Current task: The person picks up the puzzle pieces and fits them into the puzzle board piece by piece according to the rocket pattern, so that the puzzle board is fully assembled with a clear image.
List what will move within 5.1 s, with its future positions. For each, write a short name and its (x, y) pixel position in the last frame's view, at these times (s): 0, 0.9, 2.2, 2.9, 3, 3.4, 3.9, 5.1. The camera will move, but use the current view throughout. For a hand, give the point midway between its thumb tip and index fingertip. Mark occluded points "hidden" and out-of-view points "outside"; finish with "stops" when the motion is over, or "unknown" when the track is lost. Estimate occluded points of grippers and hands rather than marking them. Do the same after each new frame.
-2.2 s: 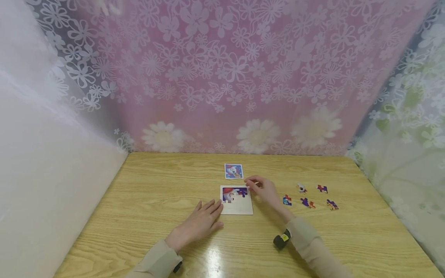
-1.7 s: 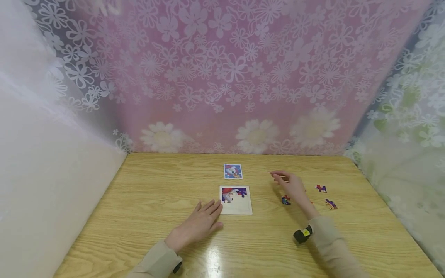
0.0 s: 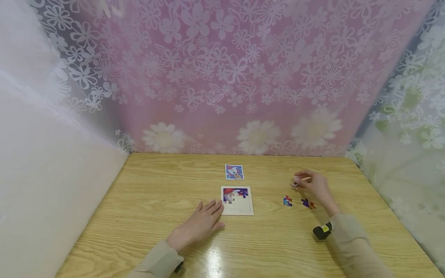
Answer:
white face puzzle piece: (296, 183) (261, 186) (235, 199) stops
right hand: (299, 177) (265, 181) (239, 195) (239, 195) (239, 195) (240, 192) (260, 178) (323, 184)

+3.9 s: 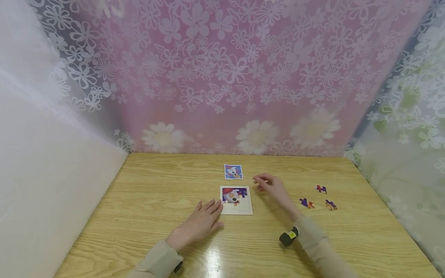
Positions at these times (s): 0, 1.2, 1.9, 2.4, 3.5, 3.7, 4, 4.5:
red and purple puzzle piece: (321, 189) (321, 189) (319, 187) (307, 180) (264, 180) (258, 183) (249, 191) (243, 197)
right hand: (259, 178) (321, 183) (320, 184) (310, 177) (268, 177) (261, 180) (252, 189) (247, 195)

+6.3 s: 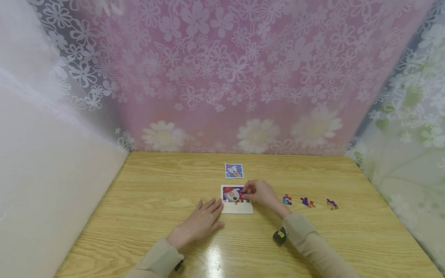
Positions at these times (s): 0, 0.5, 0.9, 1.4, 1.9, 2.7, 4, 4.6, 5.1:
blue and red puzzle piece: (287, 199) (287, 199) (287, 199) (287, 199) (286, 198) (264, 193) (227, 205) stops
right hand: (247, 194) (255, 185) (274, 182) (288, 195) (289, 197) (267, 188) (231, 201) (232, 196) (251, 186)

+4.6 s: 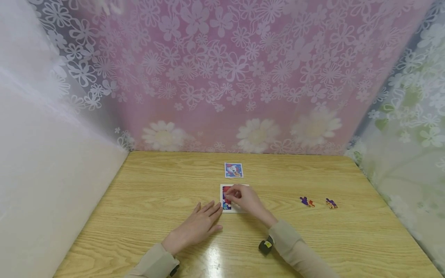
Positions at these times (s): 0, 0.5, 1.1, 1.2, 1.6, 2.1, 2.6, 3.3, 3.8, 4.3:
purple and orange puzzle piece: (307, 202) (307, 202) (307, 202) (307, 202) (307, 202) (306, 201) (300, 198) (278, 187) (254, 191) (238, 202)
right hand: (232, 196) (251, 186) (286, 182) (293, 182) (308, 190) (309, 201) (305, 194) (282, 184) (258, 187) (242, 198)

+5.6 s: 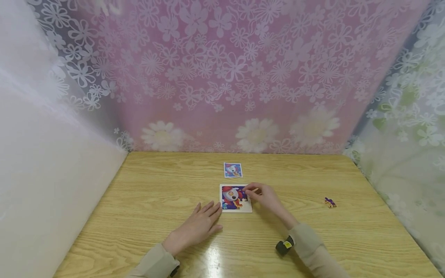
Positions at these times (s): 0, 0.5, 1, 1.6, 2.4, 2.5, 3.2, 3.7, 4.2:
purple and yellow puzzle piece: (330, 202) (330, 202) (330, 202) (329, 202) (331, 201) (329, 201) (307, 189) (282, 188) (257, 194)
right hand: (249, 190) (276, 185) (315, 184) (330, 196) (331, 200) (330, 198) (311, 185) (286, 183) (261, 191)

